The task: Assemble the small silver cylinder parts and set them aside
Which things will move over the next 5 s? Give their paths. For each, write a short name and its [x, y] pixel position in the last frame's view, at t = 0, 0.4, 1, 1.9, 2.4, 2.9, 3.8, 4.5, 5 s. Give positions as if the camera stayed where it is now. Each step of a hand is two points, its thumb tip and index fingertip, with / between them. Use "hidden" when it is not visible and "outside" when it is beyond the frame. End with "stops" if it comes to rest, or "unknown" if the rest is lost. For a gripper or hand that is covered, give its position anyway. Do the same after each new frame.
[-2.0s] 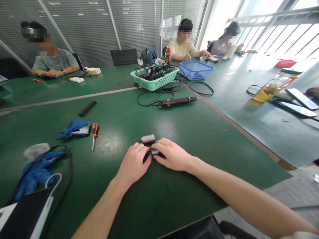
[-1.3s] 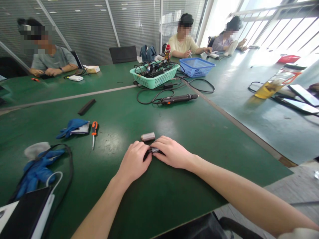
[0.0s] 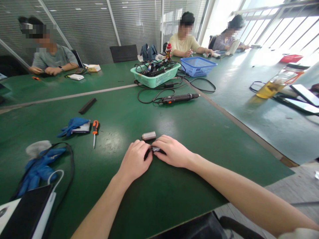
small silver cylinder: [156, 149] [156, 149] [156, 149] [156, 149] [155, 149] [158, 153] [159, 152] [150, 150] [195, 122]
left hand: [150, 151]/[151, 153] [150, 152]/[151, 153] [150, 152]/[150, 154] [149, 152]/[150, 154] [149, 152]/[150, 153] [151, 153]/[150, 155] [152, 153]/[151, 156] [151, 152]/[147, 155] [144, 149]/[146, 147]
right hand: [155, 153]/[151, 149] [155, 153]/[152, 149] [156, 152]/[152, 149] [157, 152]/[153, 149] [157, 152]/[153, 149] [159, 153]/[154, 149] [159, 153]/[154, 150] [160, 152]/[152, 151] [197, 123]/[191, 121]

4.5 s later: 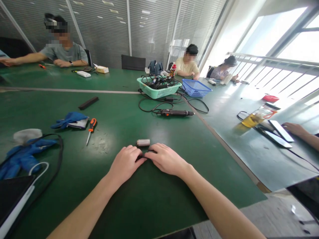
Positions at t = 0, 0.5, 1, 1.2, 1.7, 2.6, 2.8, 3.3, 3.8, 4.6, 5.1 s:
small silver cylinder: [145, 154] [188, 136] [192, 137] stops
small silver cylinder: [144, 143] [144, 143] [144, 143] [144, 143] [148, 153] stops
left hand: [144, 157]/[140, 159] [138, 153]/[141, 151] [137, 147]/[139, 141] [138, 148]/[139, 143] [141, 156]/[145, 152] [140, 156]/[142, 156] stops
right hand: [153, 158]/[146, 157] [189, 138]/[185, 135] [181, 134]/[180, 129] [157, 144]/[153, 137] [145, 155]/[143, 150] [146, 157]/[142, 152] stops

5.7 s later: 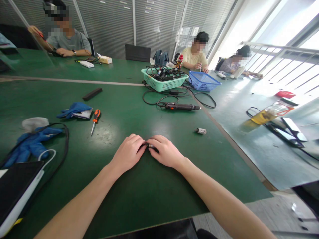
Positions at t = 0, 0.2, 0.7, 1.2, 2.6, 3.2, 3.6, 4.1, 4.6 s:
small silver cylinder: [201, 131] [201, 131] [201, 131] [201, 131] hidden [148, 141] [149, 141] [150, 143] [152, 144]
small silver cylinder: [152, 146] [152, 146] [152, 146] [162, 134] hidden [147, 134] stops
right hand: [151, 148]/[145, 144] [151, 149]/[145, 144] [151, 149]/[145, 144] [164, 136]/[158, 134] [144, 140]/[138, 135] [154, 148]/[144, 136] [156, 145]/[145, 136] [155, 147]/[145, 136] [153, 150]/[147, 136]

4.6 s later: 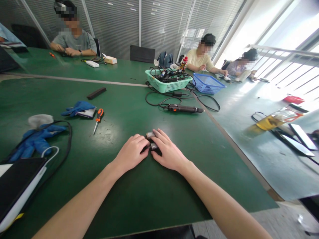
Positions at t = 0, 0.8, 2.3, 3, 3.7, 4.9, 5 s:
right hand: [155, 152]/[149, 137] [153, 154]/[149, 150] stops

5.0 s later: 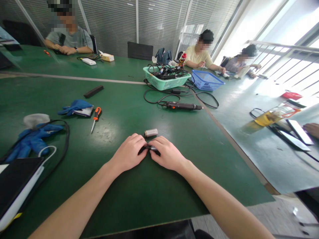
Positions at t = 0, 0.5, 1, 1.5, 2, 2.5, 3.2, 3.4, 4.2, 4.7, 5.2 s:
small silver cylinder: [153, 148] [153, 148] [152, 148] [152, 148] [152, 149] [194, 129] [199, 128] stops
small silver cylinder: [151, 133] [151, 133] [151, 133] [151, 133] [151, 133] [151, 133] [151, 133] [151, 133] [150, 143] stops
right hand: [152, 151]/[147, 148] [152, 151]/[147, 149] [152, 151]/[147, 148] [153, 151]/[147, 148] [152, 151]/[147, 150] [192, 130]/[187, 129] [184, 124]/[186, 119] [154, 135]/[153, 124] [150, 147]/[144, 141] [149, 148]/[144, 141] [147, 147]/[144, 142]

